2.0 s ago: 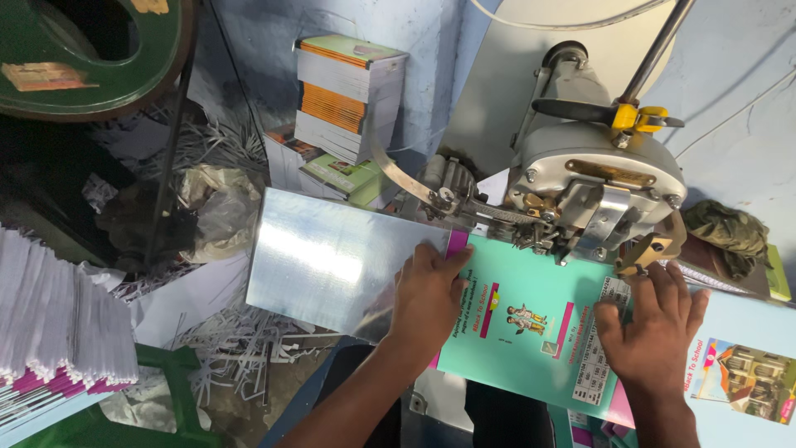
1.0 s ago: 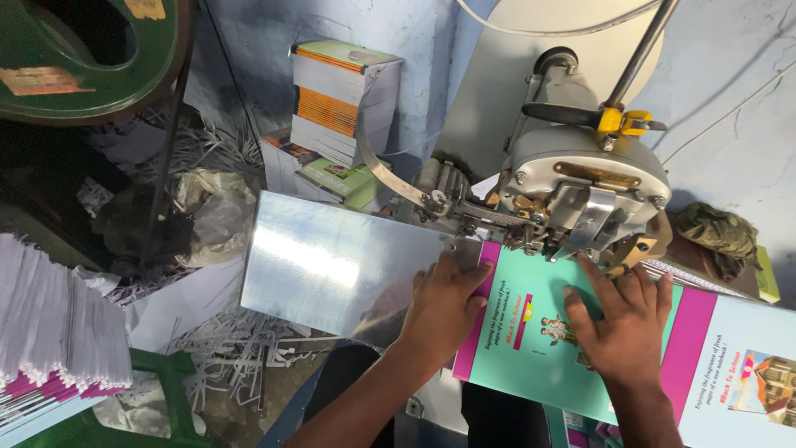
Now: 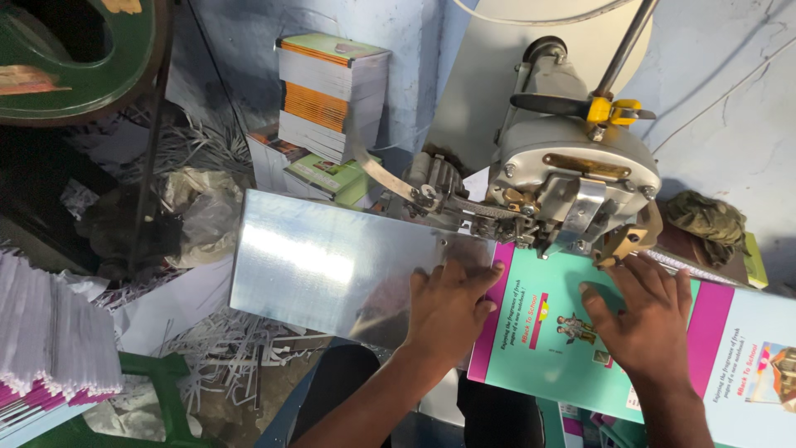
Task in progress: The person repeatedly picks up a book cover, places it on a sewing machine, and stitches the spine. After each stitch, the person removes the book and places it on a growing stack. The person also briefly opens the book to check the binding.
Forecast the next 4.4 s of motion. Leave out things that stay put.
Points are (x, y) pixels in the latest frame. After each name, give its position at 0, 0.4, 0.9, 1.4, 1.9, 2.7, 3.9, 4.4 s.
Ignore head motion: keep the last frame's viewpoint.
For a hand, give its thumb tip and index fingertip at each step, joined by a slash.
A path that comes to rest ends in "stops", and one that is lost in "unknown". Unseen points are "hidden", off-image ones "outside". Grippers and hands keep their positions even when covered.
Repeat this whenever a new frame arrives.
green and blue notebook with magenta bands: (705, 341) (715, 371) (727, 381) (722, 407) outside outside outside outside
left hand: (491, 307)/(500, 271) (503, 317)/(510, 278) (515, 306)/(530, 273) (511, 302)/(540, 269) (575, 344)/(590, 306) (600, 382)/(618, 347) (563, 354)/(572, 322) (465, 310)/(470, 279)
right hand: (584, 294)/(604, 264) (615, 314)/(625, 266) (699, 358)/(684, 279) (741, 379)/(739, 340) outside outside (733, 384)/(769, 360) (560, 310)/(599, 280)

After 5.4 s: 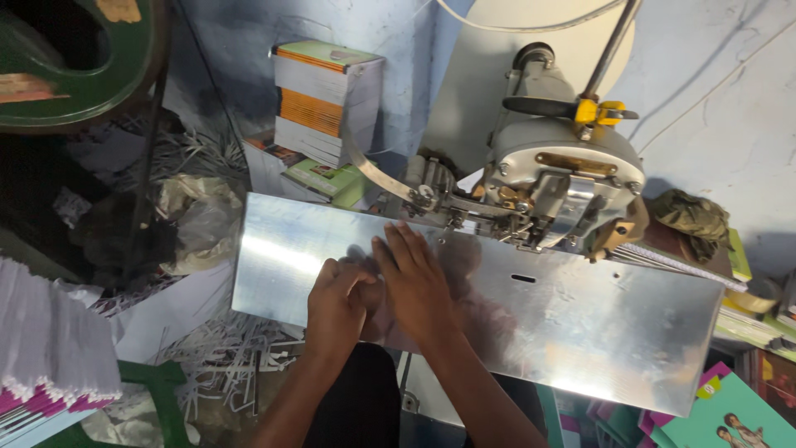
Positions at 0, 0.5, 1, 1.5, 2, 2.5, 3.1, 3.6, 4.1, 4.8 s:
left hand: (351, 290)/(370, 276) (315, 281)/(321, 269) (179, 301)/(176, 281) (59, 343)/(11, 298) outside outside outside (83, 355)/(68, 335) (129, 361)/(94, 339) (126, 238)/(118, 226)
right hand: (388, 271)/(376, 241) (340, 260)/(340, 218) (336, 257)/(335, 218) (335, 263)/(334, 224) (333, 264)/(335, 227) (333, 267)/(335, 229) (327, 261)/(334, 221) (161, 278)/(191, 250) (142, 299)/(138, 279) (229, 284)/(227, 255)

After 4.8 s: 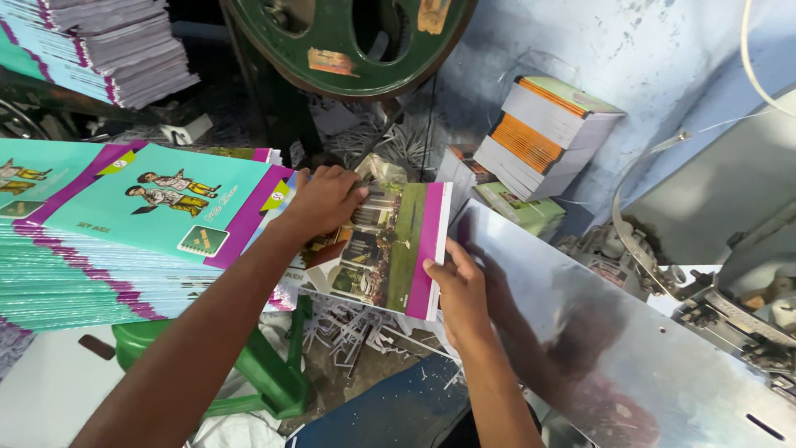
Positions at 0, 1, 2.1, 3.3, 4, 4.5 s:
green and blue notebook with magenta bands: (251, 218) (270, 223) (386, 262) (424, 263) (411, 258) (413, 266)
left hand: (361, 193)/(357, 181) (379, 189)/(368, 178) (308, 130)/(279, 141) (242, 178)/(254, 142) (280, 158)/(271, 132) (287, 152)/(278, 132)
right hand: (426, 266)/(431, 240) (429, 294)/(419, 289) (558, 366)/(545, 353) (613, 409)/(596, 386) (606, 427)/(613, 412) (603, 437)/(618, 412)

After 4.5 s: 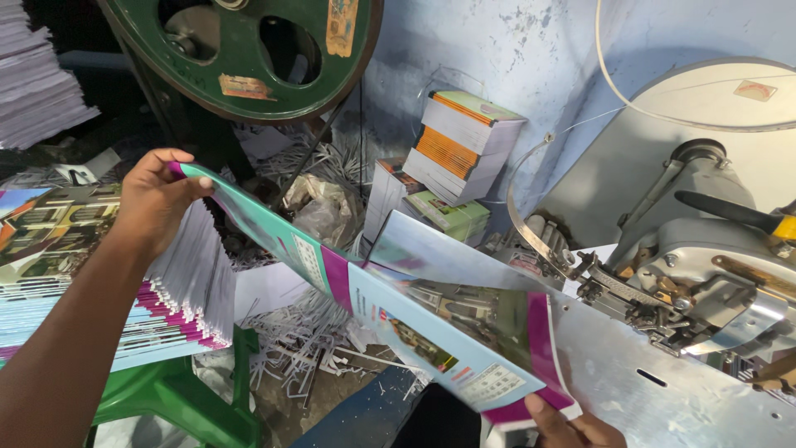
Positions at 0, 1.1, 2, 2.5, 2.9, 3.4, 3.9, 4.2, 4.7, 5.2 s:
green and blue notebook with magenta bands: (337, 275) (318, 220) (351, 244) (389, 274) (422, 289) (451, 302) (468, 307) (474, 309) stops
left hand: (202, 178)/(190, 159) (192, 116)/(176, 96) (253, 149)/(242, 131) (303, 181)/(299, 167) (339, 197)/(339, 185) (365, 208)/(367, 196) (376, 211)/(378, 199) stops
right hand: (537, 406)/(548, 380) (502, 334)/(495, 307) (517, 299)/(512, 286) (555, 332)/(565, 358) (599, 350)/(608, 375) (636, 366)/(659, 398) (660, 375)/(695, 340) (664, 377)/(700, 343) (668, 378)/(704, 346) (672, 381)/(709, 348)

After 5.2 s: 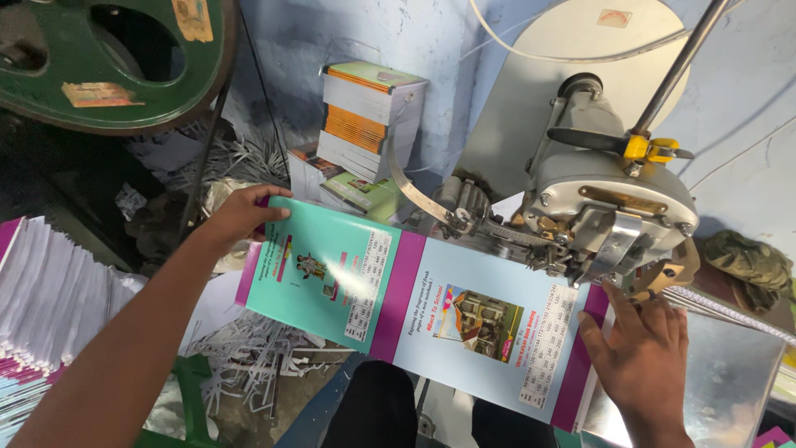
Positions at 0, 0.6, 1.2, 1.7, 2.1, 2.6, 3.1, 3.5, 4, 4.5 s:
green and blue notebook with magenta bands: (398, 296) (416, 304) (440, 314) (454, 317) (453, 316) (471, 323) (496, 332) (508, 334) (515, 335) (553, 349)
left hand: (287, 214)/(290, 199) (304, 223)/(306, 200) (322, 233)/(312, 210) (335, 233)/(324, 210) (335, 234)/(326, 212) (347, 239)/(338, 216) (372, 246)/(362, 224) (381, 248)/(370, 225) (388, 249)/(376, 225) (418, 262)/(408, 233)
right hand: (582, 325)/(610, 286) (574, 326)/(597, 285) (602, 335)/(629, 297) (620, 338)/(648, 305) (619, 335)/(646, 302) (574, 324)/(593, 282) (603, 335)/(624, 299) (614, 337)/(638, 307) (605, 327)/(641, 303) (563, 316)/(594, 282)

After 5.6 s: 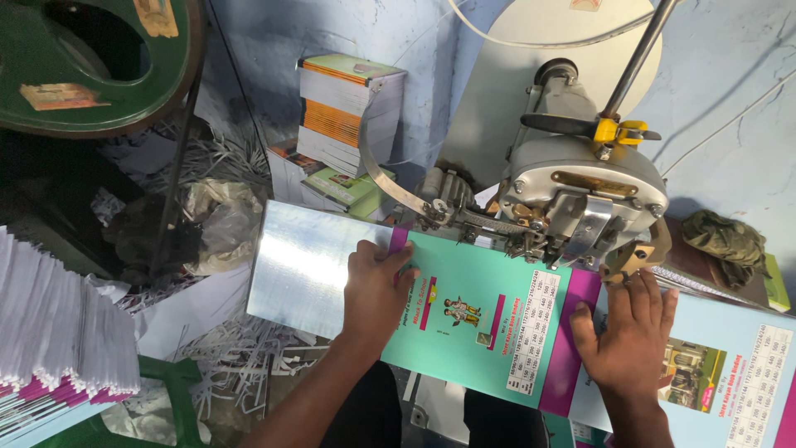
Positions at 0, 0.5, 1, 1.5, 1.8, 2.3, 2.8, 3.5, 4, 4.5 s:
green and blue notebook with magenta bands: (570, 342) (570, 341) (603, 352) (627, 353) (635, 356) (647, 359) (702, 362) (722, 370) (727, 385) (724, 386)
left hand: (416, 275)/(411, 247) (417, 274)/(411, 246) (445, 286)/(443, 255) (464, 298)/(468, 264) (473, 302)/(476, 266) (483, 302)/(485, 267) (511, 316)/(515, 276) (520, 332)/(528, 286) (529, 335)/(535, 289) (533, 323)/(547, 285)
right hand: (579, 310)/(611, 279) (578, 308)/(610, 281) (549, 303)/(579, 265) (574, 306)/(609, 282) (586, 309)/(619, 281) (589, 308)/(628, 277) (567, 313)/(588, 268) (586, 318)/(607, 281) (618, 335)/(630, 273) (693, 364)/(679, 287)

